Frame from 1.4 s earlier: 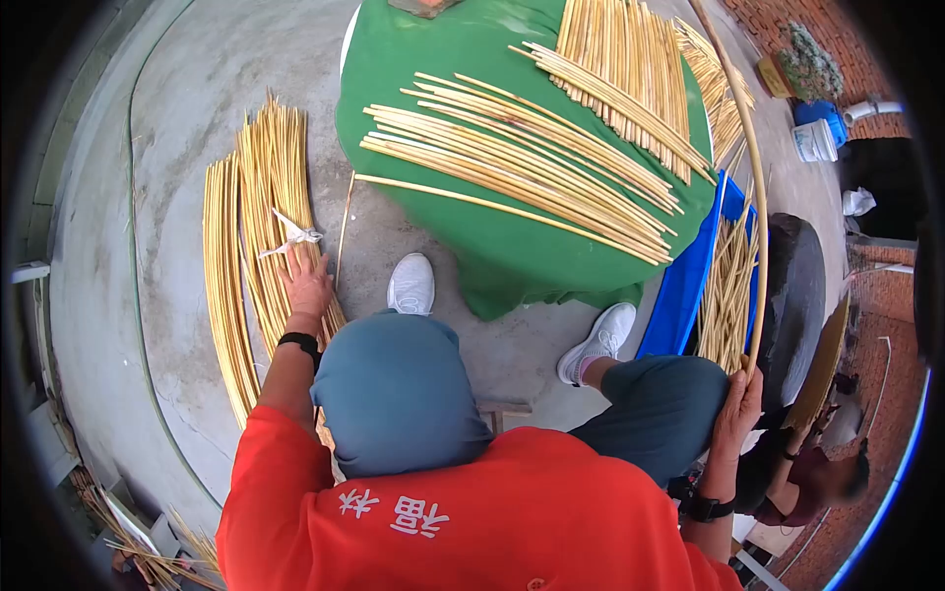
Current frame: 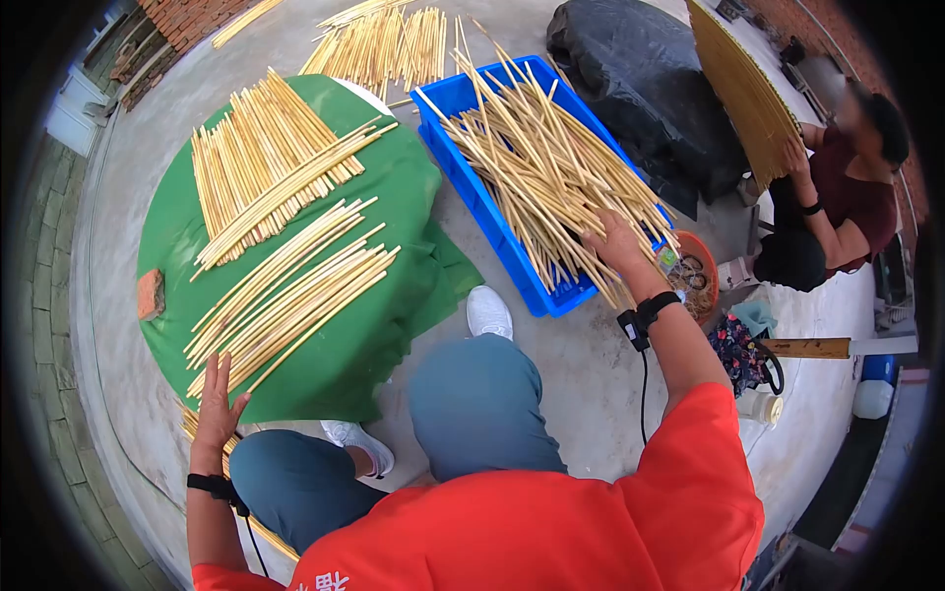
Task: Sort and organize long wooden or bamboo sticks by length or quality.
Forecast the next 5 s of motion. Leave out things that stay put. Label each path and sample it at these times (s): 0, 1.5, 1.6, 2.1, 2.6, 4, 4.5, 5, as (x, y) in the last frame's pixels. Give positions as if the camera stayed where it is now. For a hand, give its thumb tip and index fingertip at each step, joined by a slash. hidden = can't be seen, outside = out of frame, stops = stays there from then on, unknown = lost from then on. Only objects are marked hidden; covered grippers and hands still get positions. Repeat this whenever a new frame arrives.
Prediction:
small bunch of long bamboo sticks: (288, 189) (288, 189) (288, 189) (288, 189) (288, 189) (291, 195) (296, 209) (284, 322)
loose heap of bamboo sticks: (549, 174) (545, 168) (545, 167) (537, 169) (543, 173) (539, 173) (523, 169) (458, 151)
left hand: (243, 396)/(224, 352) (308, 306)/(276, 281) (307, 304)/(279, 278) (300, 296)/(279, 275) (298, 298)/(279, 276) (261, 213)/(246, 189) (268, 207)/(272, 200) (245, 324)/(248, 311)
right hand: (587, 232)/(598, 208) (499, 180)/(528, 168) (510, 176)/(534, 169) (551, 166)/(562, 155) (524, 212)/(540, 190) (534, 207)/(549, 173) (520, 194)/(522, 162) (404, 184)/(388, 170)

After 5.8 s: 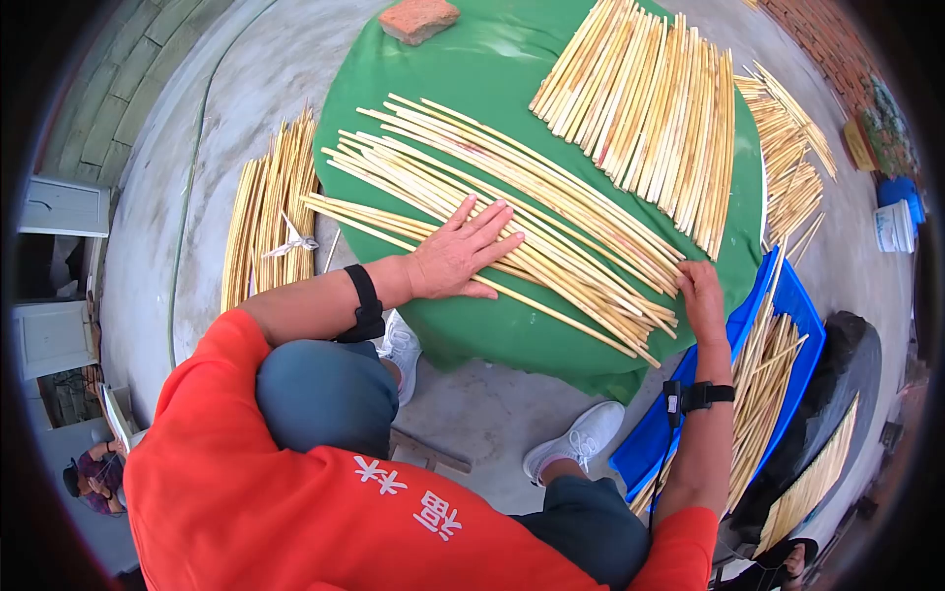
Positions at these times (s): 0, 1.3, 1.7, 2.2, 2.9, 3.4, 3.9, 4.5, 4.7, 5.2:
bundle of short bamboo sticks: (650, 115) (650, 106) (628, 81) (627, 83) (610, 67) (587, 51) (603, 23) (557, 6) outside (566, 15)
spread of long bamboo sticks: (509, 219) (501, 213) (491, 206) (479, 201) stops
left hand: (494, 294)/(522, 229) (498, 278)/(524, 228) stops
right hand: (678, 279)/(682, 271) (699, 216)/(715, 224) (648, 119)/(669, 128) (639, 141)/(663, 155) (589, 100)/(618, 105) (547, 63)/(564, 68) (550, 23)/(575, 28) (625, 59)/(616, 25) (636, 43)/(622, 6) (665, 138)/(670, 90)

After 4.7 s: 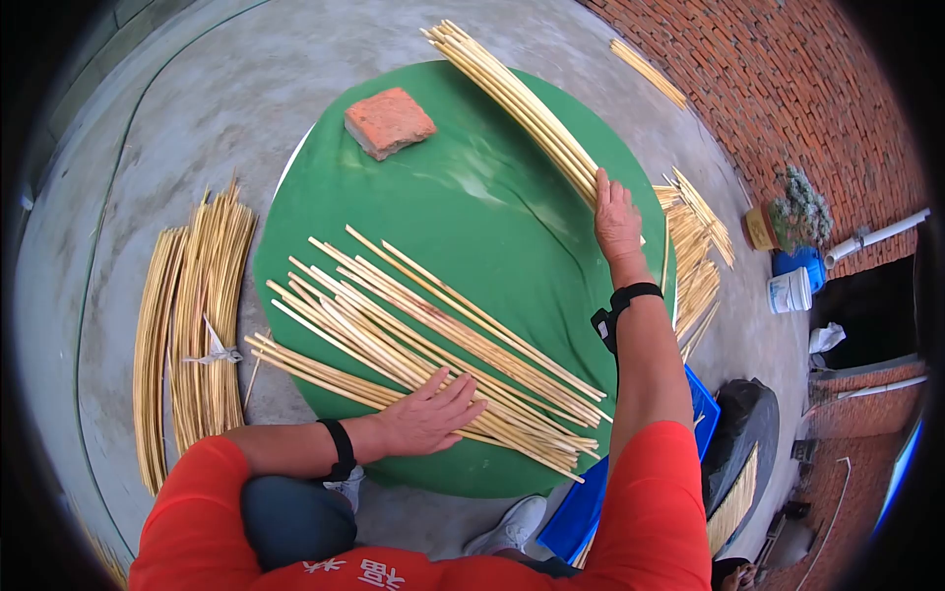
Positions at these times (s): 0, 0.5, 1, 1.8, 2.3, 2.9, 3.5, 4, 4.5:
bundle of short bamboo sticks: (529, 111) (526, 140) stops
spread of long bamboo sticks: (431, 352) (431, 352) (431, 352) (456, 346) (458, 347) (460, 352) stops
right hand: (599, 201)/(600, 164) (608, 302)/(622, 258) (608, 485)/(618, 444) (518, 479)/(552, 432) (524, 472)/(555, 431) (529, 466)/(559, 425) unknown

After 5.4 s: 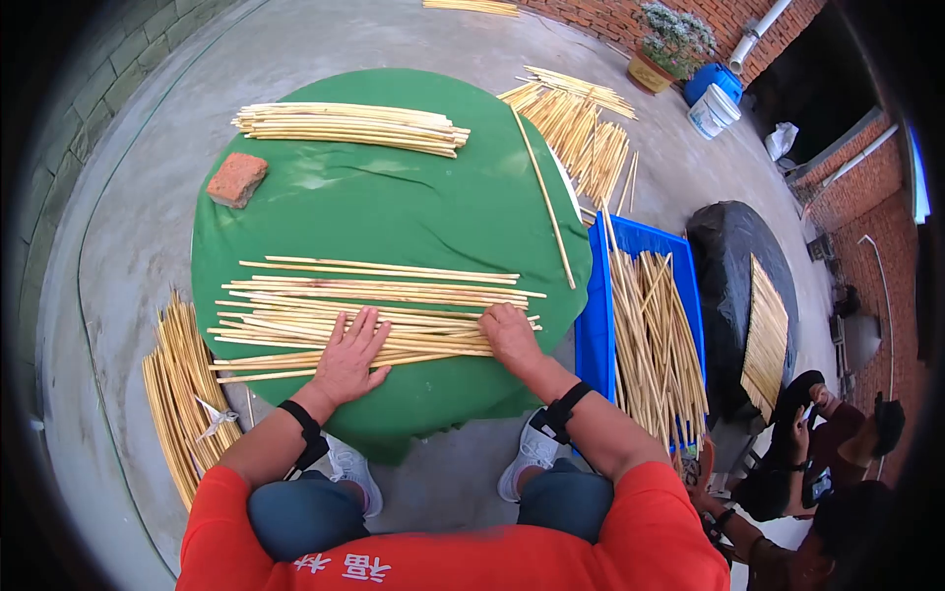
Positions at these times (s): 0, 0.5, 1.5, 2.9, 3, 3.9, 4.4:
right hand: (488, 327)/(483, 319) (511, 319)/(508, 312) (569, 195)/(567, 199) (512, 312)/(510, 312) (511, 318)/(511, 312) (496, 346)/(488, 321) (506, 315)/(496, 300)

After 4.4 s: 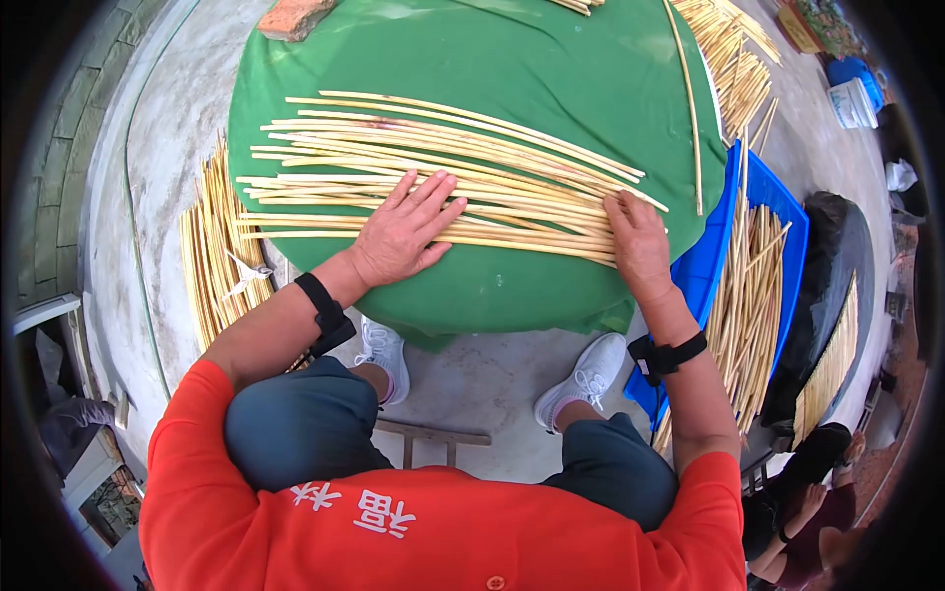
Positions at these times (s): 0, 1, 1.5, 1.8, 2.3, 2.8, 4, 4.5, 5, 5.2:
spread of long bamboo sticks: (447, 174) (441, 168) (442, 167) (443, 167) (441, 166) (441, 165) (448, 175) (444, 176) (408, 180) (408, 179)
right hand: (619, 219)/(611, 196) (573, 252)/(607, 200) (574, 251)/(607, 200) (574, 252)/(607, 198) (573, 252)/(608, 198) (572, 251)/(607, 199) (632, 237)/(658, 202) (597, 255)/(616, 216) (578, 262)/(598, 215) (548, 276)/(570, 220)

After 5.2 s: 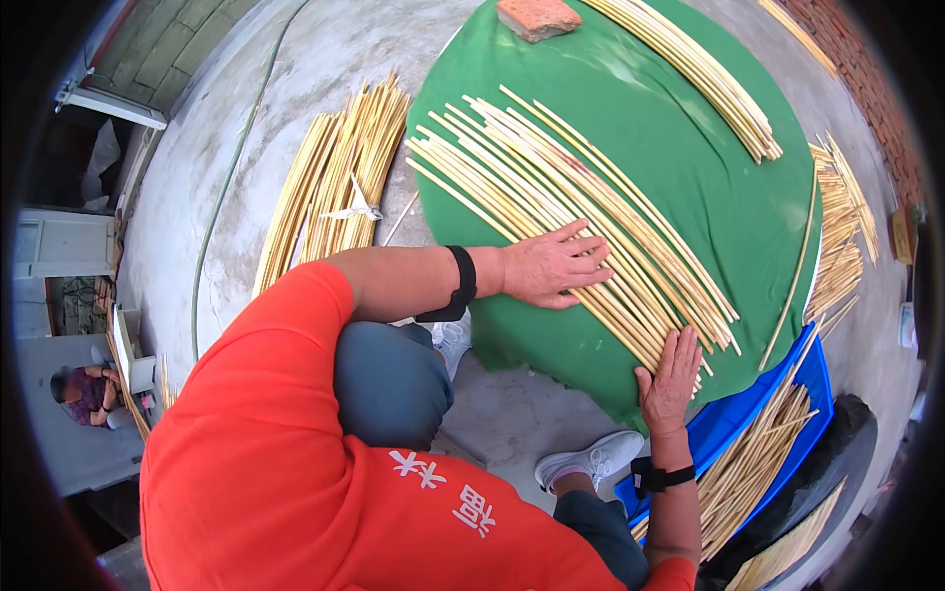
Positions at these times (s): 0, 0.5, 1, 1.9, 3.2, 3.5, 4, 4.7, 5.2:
spread of long bamboo sticks: (576, 225) (572, 222) (569, 221) (592, 234) hidden (604, 234) (605, 237) (617, 248) (610, 246)

